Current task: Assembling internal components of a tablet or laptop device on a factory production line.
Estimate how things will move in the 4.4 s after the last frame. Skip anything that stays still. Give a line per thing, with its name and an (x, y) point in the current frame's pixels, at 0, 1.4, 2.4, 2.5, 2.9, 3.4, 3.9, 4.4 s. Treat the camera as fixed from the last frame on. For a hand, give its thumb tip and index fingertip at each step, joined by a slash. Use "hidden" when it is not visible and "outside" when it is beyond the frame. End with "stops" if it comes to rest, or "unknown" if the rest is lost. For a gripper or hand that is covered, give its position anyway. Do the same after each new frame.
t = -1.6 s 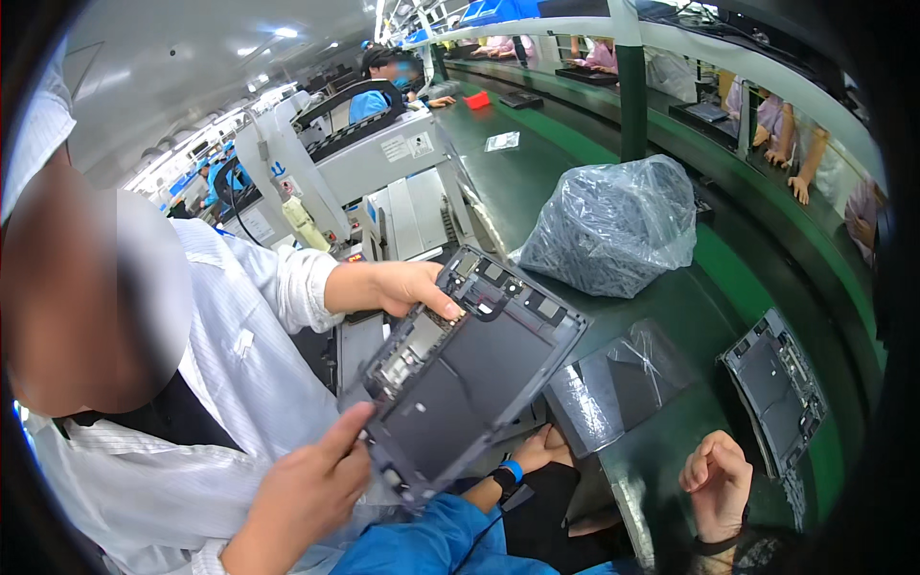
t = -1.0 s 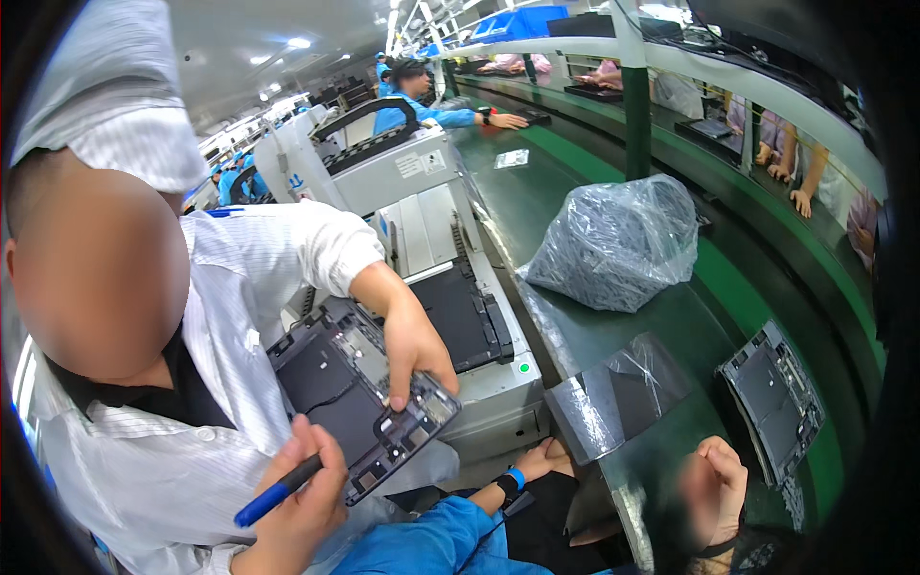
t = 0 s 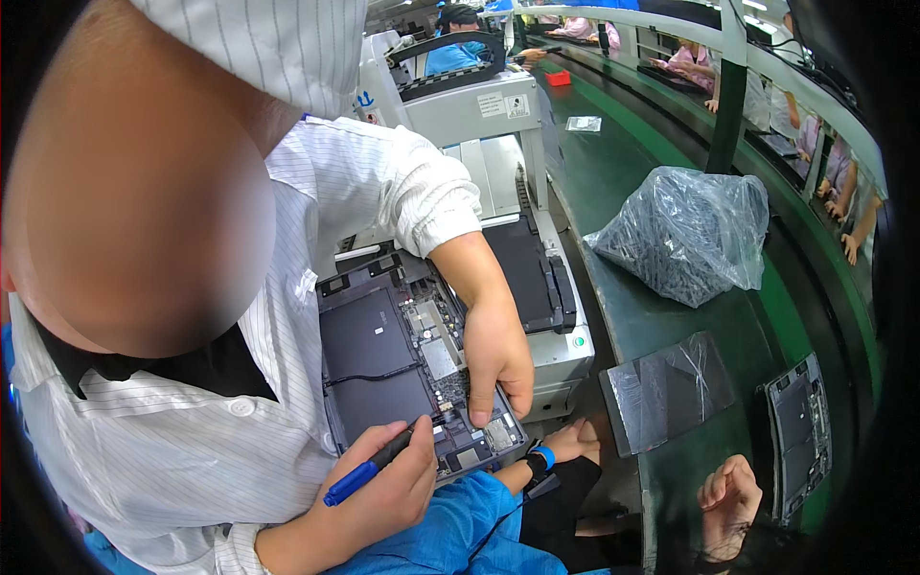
left hand: (482, 464)/(521, 427) (598, 442)/(583, 416) (590, 437)/(578, 414) (593, 437)/(581, 415) (572, 396)/(588, 409) (614, 379)/(610, 381) (755, 379)/(748, 357) (773, 384)/(775, 355)
right hand: (743, 463)/(730, 469) (662, 452)/(652, 464) (642, 457)/(635, 465) (642, 457)/(636, 465) (650, 460)/(642, 470) (627, 487)/(623, 490) (785, 509)/(800, 505) (775, 510)/(796, 497)

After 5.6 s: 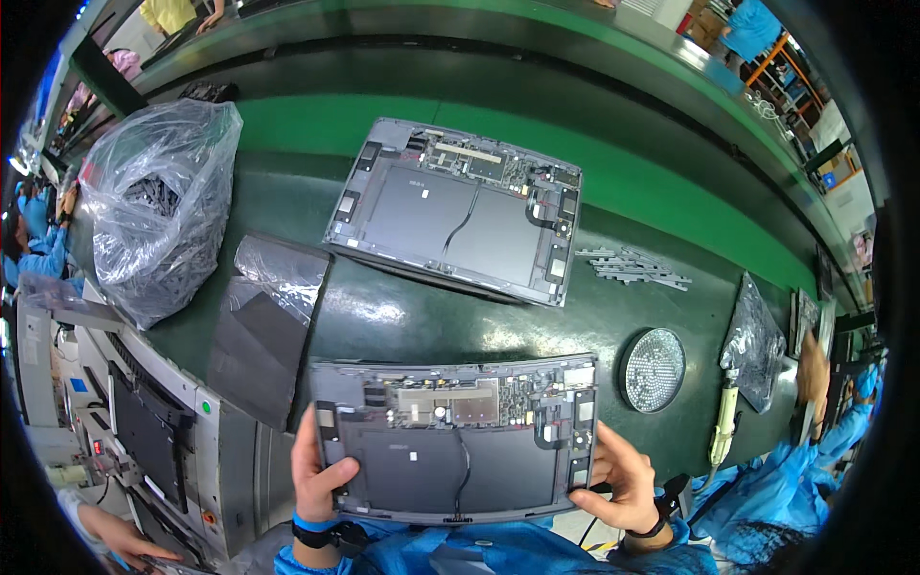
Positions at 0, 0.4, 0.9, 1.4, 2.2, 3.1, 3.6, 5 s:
open gray laptop chassis with battery and circuit board: (454, 438) (475, 425) (474, 428) (473, 428) (470, 425) (460, 433) (456, 439) (465, 428)
left hand: (355, 463)/(330, 393) (381, 427)/(363, 380) (391, 420)/(371, 372) (377, 417)/(368, 381) (375, 416)/(366, 383) (335, 431)/(254, 363) (305, 420)/(308, 409) (286, 343)/(257, 319)
right hand: (571, 495)/(597, 419) (568, 473)/(584, 430) (606, 457)/(604, 433) (525, 404)/(524, 360) (528, 403)/(534, 365) (534, 412)/(541, 364) (493, 390)/(498, 354) (515, 386)/(525, 355)

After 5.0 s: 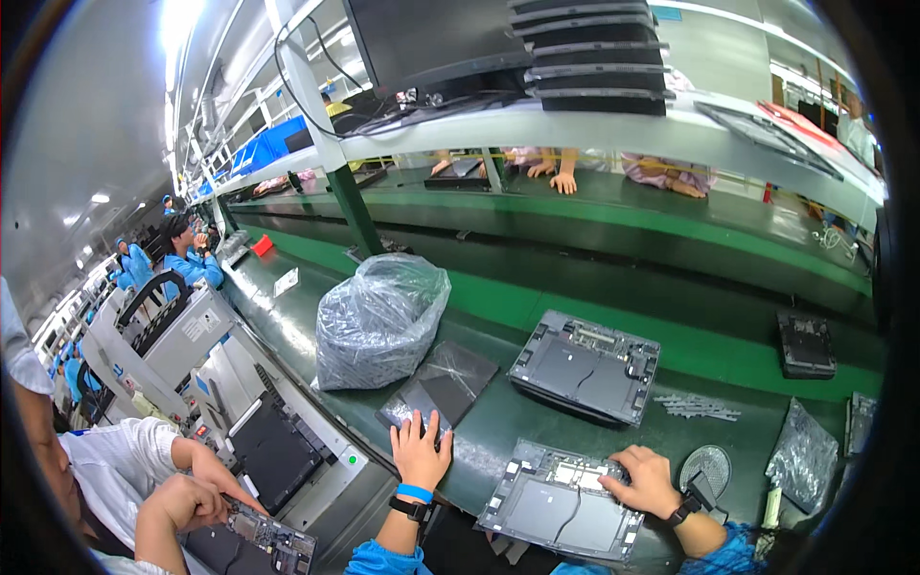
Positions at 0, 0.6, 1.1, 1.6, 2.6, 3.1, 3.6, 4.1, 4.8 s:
left hand: (450, 435)/(435, 413) (457, 438)/(434, 411) (451, 436)/(434, 411) (457, 435)/(439, 411) (454, 433)/(435, 410) (421, 524)/(422, 518) (465, 481)/(463, 471) (475, 483)/(478, 462) (479, 472)/(485, 453)
right hand: (604, 482)/(615, 464) (603, 482)/(614, 463) (605, 480)/(614, 462) (612, 481)/(622, 463) (619, 467)/(623, 448) (613, 477)/(622, 460) stops

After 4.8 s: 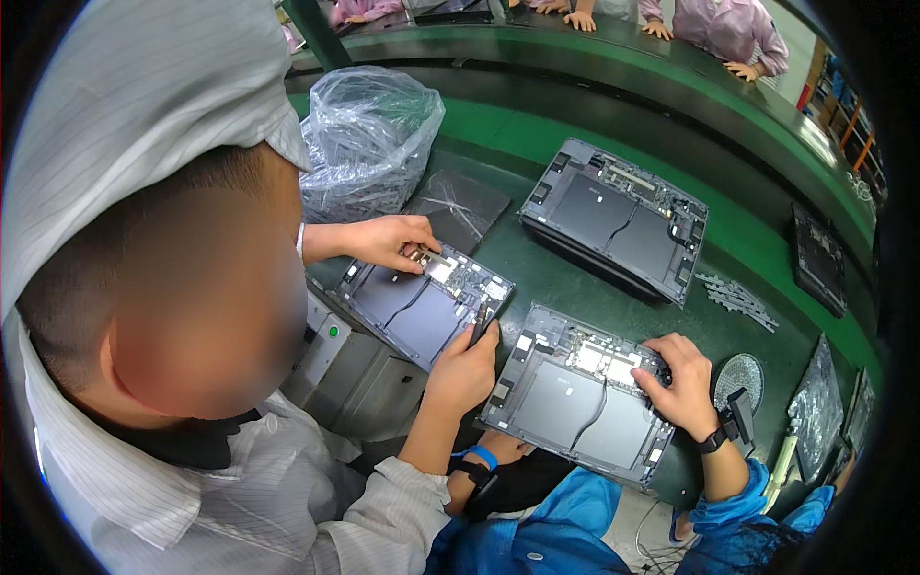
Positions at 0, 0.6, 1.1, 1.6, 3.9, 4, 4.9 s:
dark open laptop chassis on black tray: (819, 259) (819, 259) (819, 259) (819, 259) (819, 259) (819, 259) (796, 239)
left hand: (478, 346)/(484, 322) (469, 339)/(482, 320) (484, 362)/(485, 336) (487, 364)/(486, 340) (502, 404)/(502, 360) (491, 397)/(493, 364) (469, 351)/(472, 327)
right hand: (640, 373)/(651, 350) (640, 374)/(650, 353) (639, 375)/(649, 352) (641, 374)/(651, 352) (712, 320)/(726, 283) (774, 275)/(787, 255) (825, 276)/(825, 273)

